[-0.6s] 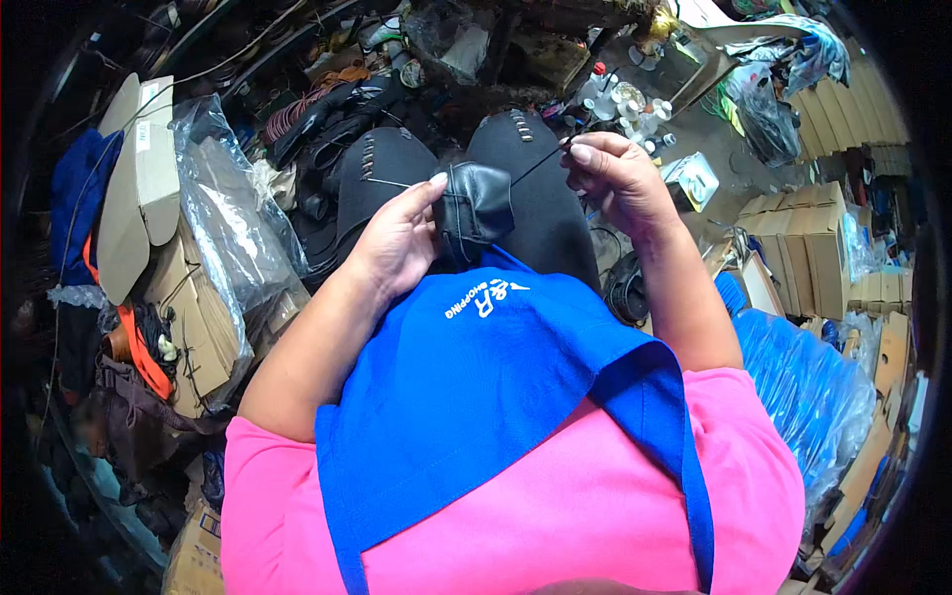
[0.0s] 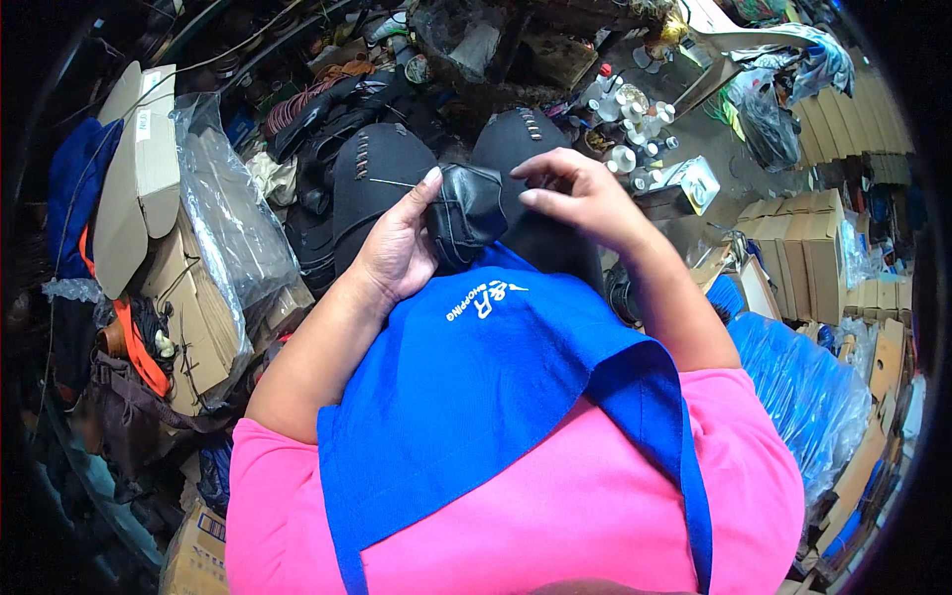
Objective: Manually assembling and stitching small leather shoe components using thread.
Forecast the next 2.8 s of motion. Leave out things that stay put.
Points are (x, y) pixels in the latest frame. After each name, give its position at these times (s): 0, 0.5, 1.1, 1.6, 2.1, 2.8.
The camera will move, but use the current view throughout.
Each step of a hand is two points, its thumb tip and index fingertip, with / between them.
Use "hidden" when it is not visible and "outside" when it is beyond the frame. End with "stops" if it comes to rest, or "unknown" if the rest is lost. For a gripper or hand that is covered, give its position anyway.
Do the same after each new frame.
black stitching thread: (513, 177) (501, 171) (521, 176) (490, 204) hidden hidden
right hand: (525, 198)/(518, 178) (500, 159)/(495, 157) (580, 120)/(553, 108) (501, 212)/(490, 206) (486, 210)/(475, 207) (484, 210)/(479, 209)

